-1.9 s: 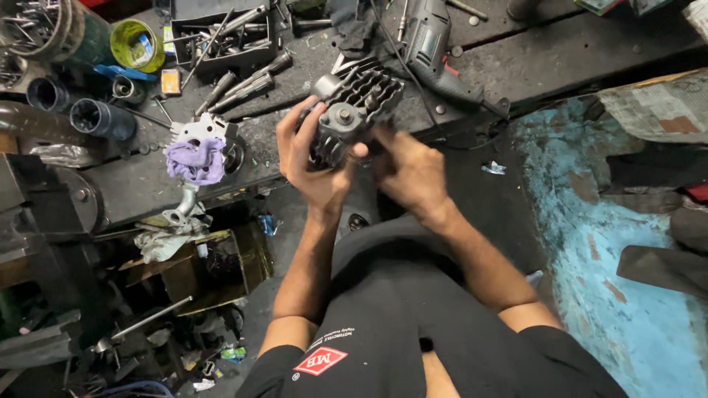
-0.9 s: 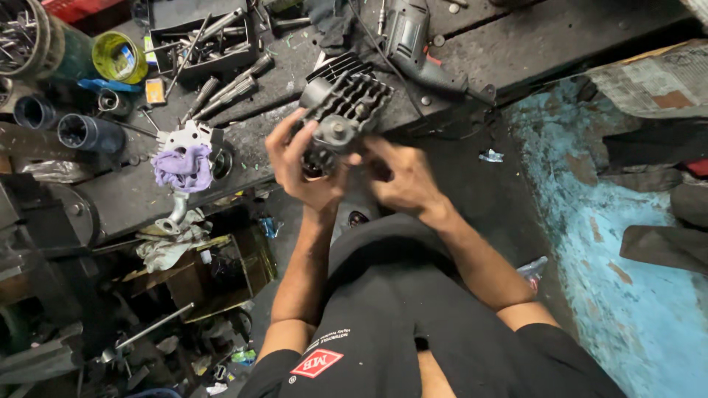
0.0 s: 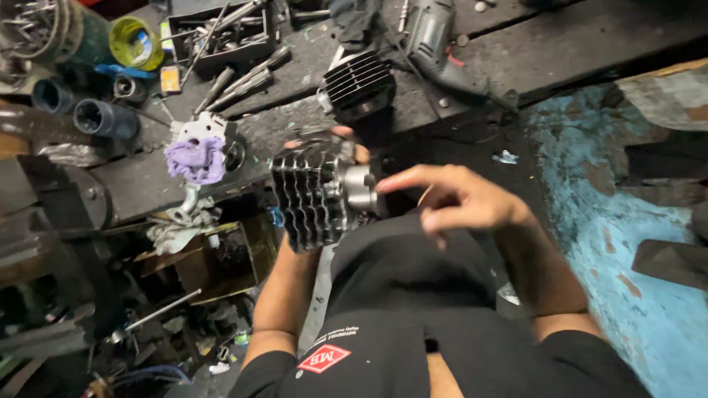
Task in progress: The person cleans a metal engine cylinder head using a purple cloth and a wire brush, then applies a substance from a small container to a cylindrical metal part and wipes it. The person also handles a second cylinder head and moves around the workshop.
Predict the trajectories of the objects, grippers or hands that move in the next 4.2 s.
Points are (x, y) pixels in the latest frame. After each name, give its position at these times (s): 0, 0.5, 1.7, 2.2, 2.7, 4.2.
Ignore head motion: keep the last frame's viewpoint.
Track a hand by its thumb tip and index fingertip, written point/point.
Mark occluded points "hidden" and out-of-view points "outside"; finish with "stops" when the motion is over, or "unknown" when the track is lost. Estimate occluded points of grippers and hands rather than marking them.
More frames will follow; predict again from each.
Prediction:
dark finned engine cylinder with metal sleeve: (321, 197) (338, 196) (302, 182) (272, 155) (285, 85) (234, 103)
purple cloth: (196, 159) (196, 159) (196, 159) (196, 159) (196, 159) (216, 219)
left hand: (276, 143)/(334, 127) (308, 147)/(363, 160) (264, 143)/(325, 145) (226, 136)/(274, 112) (310, 93)/(287, 49) (183, 250)/(179, 246)
right hand: (430, 224)/(387, 187) (375, 261)/(377, 259) (361, 226)/(356, 206) (371, 204)/(340, 167) (453, 108)/(445, 85) (276, 163)/(235, 128)

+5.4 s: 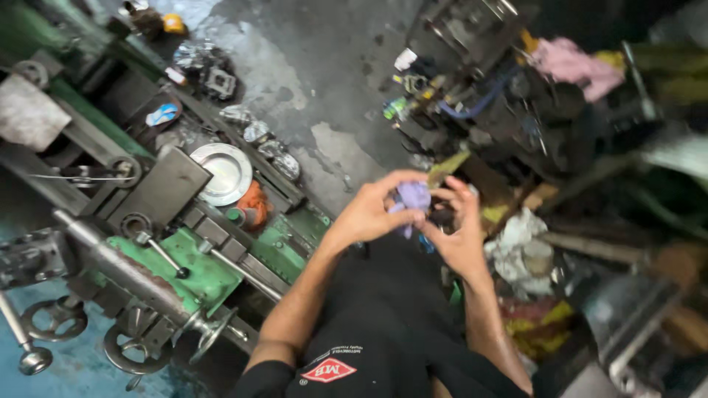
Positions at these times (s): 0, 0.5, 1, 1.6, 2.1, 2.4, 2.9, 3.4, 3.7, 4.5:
purple cloth: (412, 200) (343, 13) outside outside outside outside outside outside outside outside
left hand: (418, 217)/(421, 179) (324, 38)/(321, 27) outside outside outside outside outside outside outside outside
right hand: (424, 223)/(453, 182) (379, 6)/outside outside outside outside outside outside outside outside outside

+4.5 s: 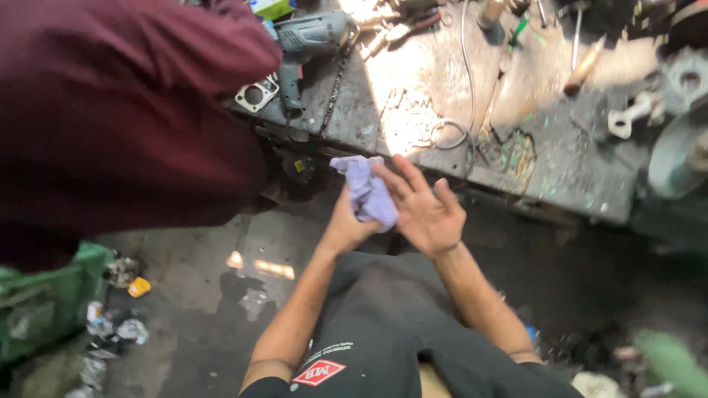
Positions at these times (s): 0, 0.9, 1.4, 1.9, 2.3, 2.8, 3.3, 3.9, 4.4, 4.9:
purple cloth: (366, 189) (260, 346) (228, 383) outside outside outside outside outside outside outside
left hand: (386, 217)/(367, 172) (237, 369)/(237, 343) (251, 370)/(226, 385) outside outside outside/(22, 318) outside/(17, 260) outside outside outside
right hand: (442, 182)/(392, 160) (363, 227)/(320, 247) outside outside outside outside outside outside outside outside

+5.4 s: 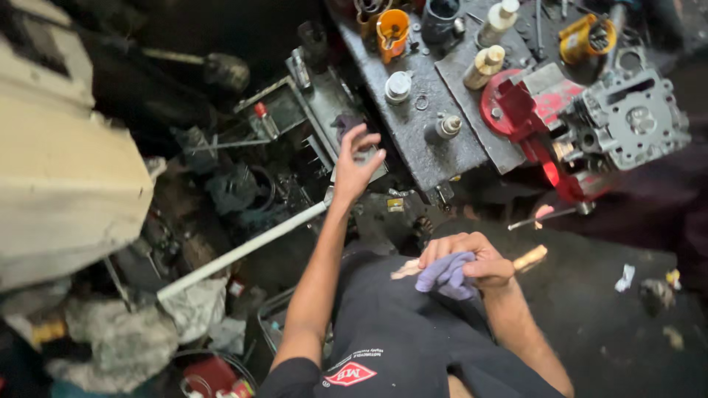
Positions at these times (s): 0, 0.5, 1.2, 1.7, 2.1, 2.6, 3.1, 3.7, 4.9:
purple cloth: (448, 275) (385, 279) (419, 235) (418, 130) (407, 196) (517, 307) outside outside outside
shiny silver piston: (398, 85) (398, 85) (398, 84) (397, 131) (446, 200) (514, 294) outside outside outside
matte light-grey piston: (397, 96) (397, 96) (391, 95) (421, 152) (449, 203) (490, 279) outside outside outside
left hand: (383, 154)/(363, 126) (411, 107)/(382, 58) (404, 101)/(383, 61) (394, 154)/(386, 105) (395, 219)/(399, 169) (482, 296)/(514, 247) outside outside outside
right hand: (473, 273)/(458, 276) (401, 287)/(384, 277) (429, 249)/(427, 229) (410, 159)/(415, 142) (396, 219)/(403, 206) (504, 310)/(527, 295) outside outside outside

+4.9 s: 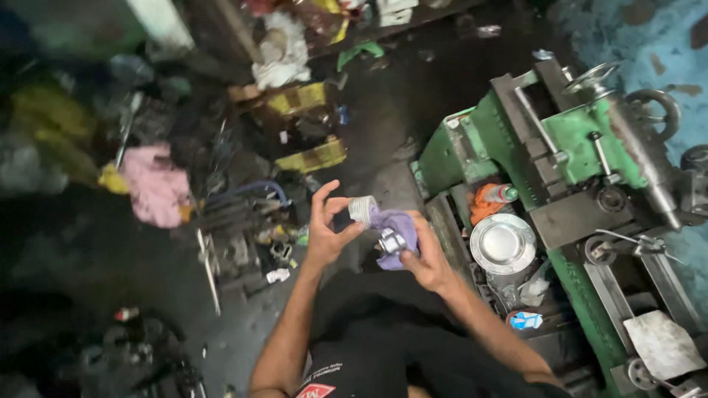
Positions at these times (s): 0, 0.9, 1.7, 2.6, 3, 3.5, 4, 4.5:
purple cloth: (398, 238) outside outside outside outside outside outside outside
shiny silver piston: (391, 242) outside outside outside outside outside outside outside
matte light-grey piston: (361, 209) outside outside outside stops
left hand: (367, 228)/(338, 183) outside outside outside outside outside outside outside
right hand: (402, 251)/(398, 218) outside outside outside outside outside outside outside

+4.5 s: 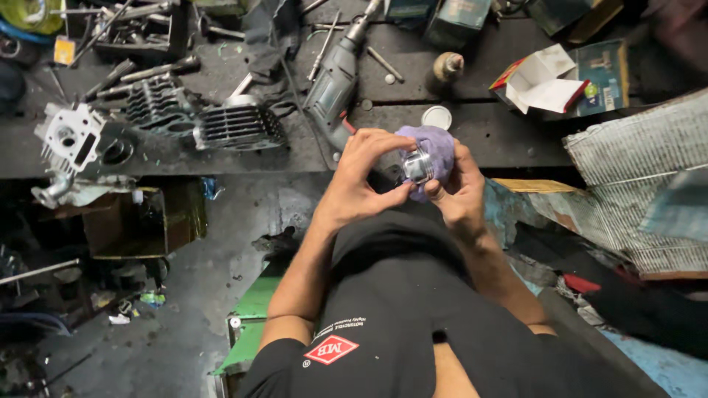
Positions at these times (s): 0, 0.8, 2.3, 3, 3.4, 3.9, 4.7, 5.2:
purple cloth: (431, 155) (423, 191) (416, 176) (420, 174) (425, 169) (421, 170) (405, 169) (409, 153)
shiny silver piston: (417, 166) (376, 163) hidden hidden (400, 198) (394, 178) (370, 171) (408, 194)
left hand: (409, 186)/(409, 142) (379, 185)/(351, 146) (390, 210)/(393, 180) (409, 208)/(379, 149) (398, 221)/(375, 187) (395, 205)/(367, 146) (381, 193)/(342, 129) (396, 206)/(376, 173)
right hand: (428, 184)/(436, 142) (427, 204)/(425, 188) (400, 191)/(393, 174) (406, 184)/(406, 168) (447, 159)/(414, 160) (408, 196)/(400, 155) (411, 200)/(410, 189) (442, 181)/(410, 165)

